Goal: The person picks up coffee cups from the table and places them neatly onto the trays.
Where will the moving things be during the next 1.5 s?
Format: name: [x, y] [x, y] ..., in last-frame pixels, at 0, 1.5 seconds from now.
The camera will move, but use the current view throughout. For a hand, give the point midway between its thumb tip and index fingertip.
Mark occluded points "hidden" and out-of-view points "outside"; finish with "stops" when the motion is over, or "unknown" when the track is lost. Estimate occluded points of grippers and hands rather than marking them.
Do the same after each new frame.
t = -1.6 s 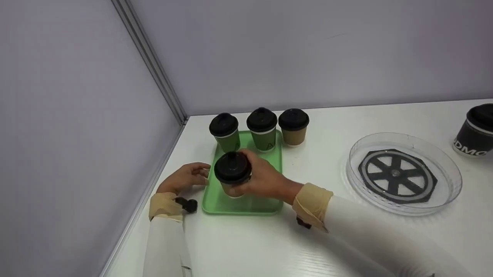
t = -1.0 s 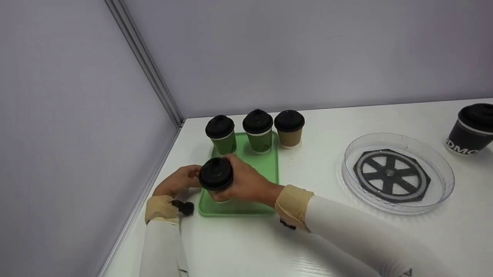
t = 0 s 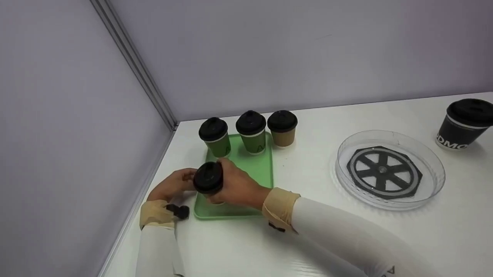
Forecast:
right hand: [212, 180] [221, 166]

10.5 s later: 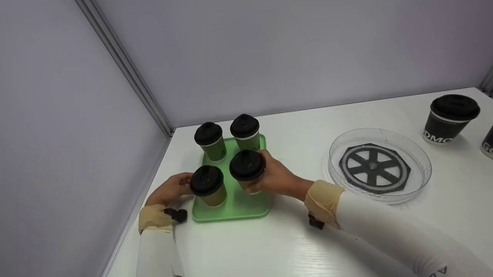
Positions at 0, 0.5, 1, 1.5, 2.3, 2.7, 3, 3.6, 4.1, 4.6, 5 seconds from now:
left hand: [201, 182] [201, 182] [201, 183] [201, 183] [201, 182] [201, 182] [201, 182] [199, 181] [198, 178] [196, 177] [181, 154]
right hand: [249, 171] [247, 177] [248, 179] [250, 180] [249, 181] [249, 182] [250, 182] [255, 173] [282, 171] [310, 166] [327, 160]

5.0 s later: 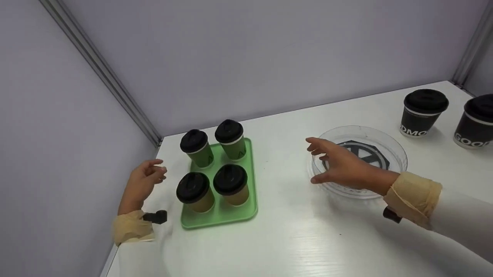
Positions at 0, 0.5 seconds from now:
left hand: [167, 163] [166, 136]
right hand: [308, 159] [320, 156]

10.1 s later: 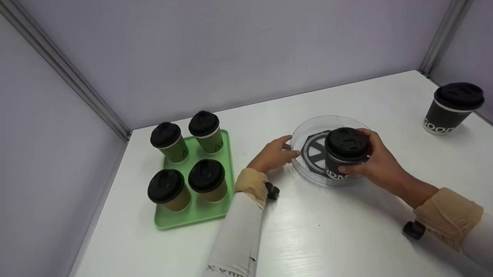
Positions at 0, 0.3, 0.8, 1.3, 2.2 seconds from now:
right hand: [345, 148] [345, 149] [345, 149] [346, 148] [361, 93]

